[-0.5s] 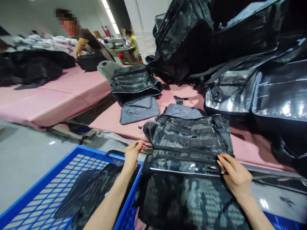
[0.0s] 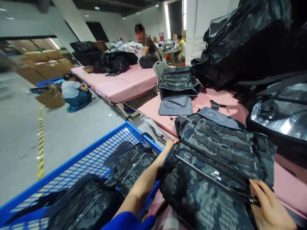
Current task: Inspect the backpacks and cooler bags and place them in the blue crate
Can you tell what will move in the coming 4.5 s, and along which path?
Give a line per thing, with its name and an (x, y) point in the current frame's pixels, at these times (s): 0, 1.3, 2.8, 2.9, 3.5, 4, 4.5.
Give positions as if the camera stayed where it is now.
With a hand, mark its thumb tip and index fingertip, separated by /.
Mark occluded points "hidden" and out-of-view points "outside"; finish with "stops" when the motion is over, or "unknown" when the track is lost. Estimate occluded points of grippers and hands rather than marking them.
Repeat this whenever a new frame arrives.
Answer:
camouflage cooler backpack: (216, 176) (226, 164) (227, 164) (227, 164) (226, 164) stops
small black thread snips: (252, 195) outside (290, 153) (289, 153) (289, 155) (298, 148) (293, 146)
left hand: (177, 134)/(177, 139) (277, 146)/(284, 144) (278, 144)/(269, 148) (277, 144)/(269, 149) (275, 144)/(273, 148) (276, 138)/(273, 137) (278, 140)/(275, 139)
right hand: (262, 198)/(254, 181) (297, 145)/(286, 147) (296, 157)/(296, 155) (293, 156)/(293, 154) (292, 155)/(288, 156) (297, 150)/(297, 146) (293, 147)/(292, 146)

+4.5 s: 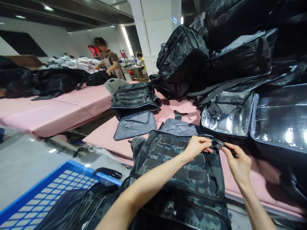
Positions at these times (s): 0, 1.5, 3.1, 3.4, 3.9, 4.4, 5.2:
camouflage cooler backpack: (177, 183) (177, 186) hidden (171, 178) (160, 177) (155, 173) (155, 172)
small black thread snips: (224, 146) (228, 149) hidden hidden (150, 142) stops
left hand: (213, 144)/(213, 143) (213, 147)/(218, 147) (200, 174)/(198, 176) (145, 146)/(148, 138) (144, 145)/(146, 142) stops

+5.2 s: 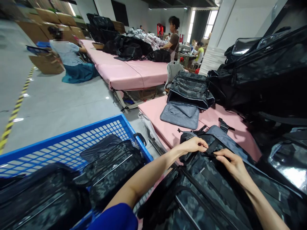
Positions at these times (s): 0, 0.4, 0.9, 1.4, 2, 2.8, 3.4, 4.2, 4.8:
camouflage cooler backpack: (216, 192) (216, 192) (219, 194) (217, 194) (219, 194) (217, 194) (215, 194) (215, 189) (266, 224)
small black thread snips: (215, 155) (223, 151) (239, 152) (236, 155) (234, 155) (222, 150) (217, 151) (229, 145) (292, 204)
left hand: (205, 151)/(208, 150) (207, 150)/(207, 150) (222, 153)/(223, 149) (220, 149)/(221, 147) (221, 150)/(221, 147) (211, 145)/(217, 146) (206, 148)/(204, 150) (173, 143)/(170, 131) (183, 139)/(187, 129)
right hand: (216, 154)/(214, 153) (219, 148)/(219, 149) (226, 149)/(225, 149) (232, 153)/(235, 151) (230, 153)/(232, 152) (214, 147)/(218, 154) (211, 150)/(213, 154) (221, 144)/(225, 140) unknown

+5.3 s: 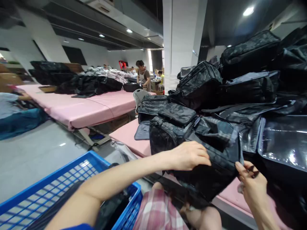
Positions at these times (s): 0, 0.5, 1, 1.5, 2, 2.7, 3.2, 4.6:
small black thread snips: (252, 171) (247, 177) (246, 176) (240, 157) (240, 162) (232, 156) (233, 157) (234, 168)
left hand: (200, 158)/(209, 163) (217, 147)/(220, 148) (218, 149)/(215, 150) (217, 150)/(218, 151) (217, 149)/(215, 152) (215, 149)/(214, 151) (213, 150)/(212, 152) (219, 133)/(217, 136)
right hand: (234, 163)/(235, 167) (233, 169)/(232, 172) (234, 169)/(233, 170) (233, 155)/(236, 151) (231, 161)/(232, 154) (235, 158)/(235, 153) (232, 158)/(232, 154) (223, 159)/(230, 170)

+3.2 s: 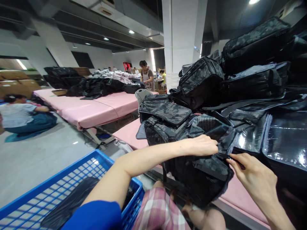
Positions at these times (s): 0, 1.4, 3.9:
camouflage cooler backpack: (190, 153) (191, 153) (203, 149)
small black thread snips: (230, 158) (231, 169) (193, 159)
left hand: (211, 150)/(209, 152) (216, 132)/(214, 134) (153, 115)/(154, 122)
right hand: (228, 159)/(230, 154) (219, 160)/(228, 171) (188, 154)/(182, 151)

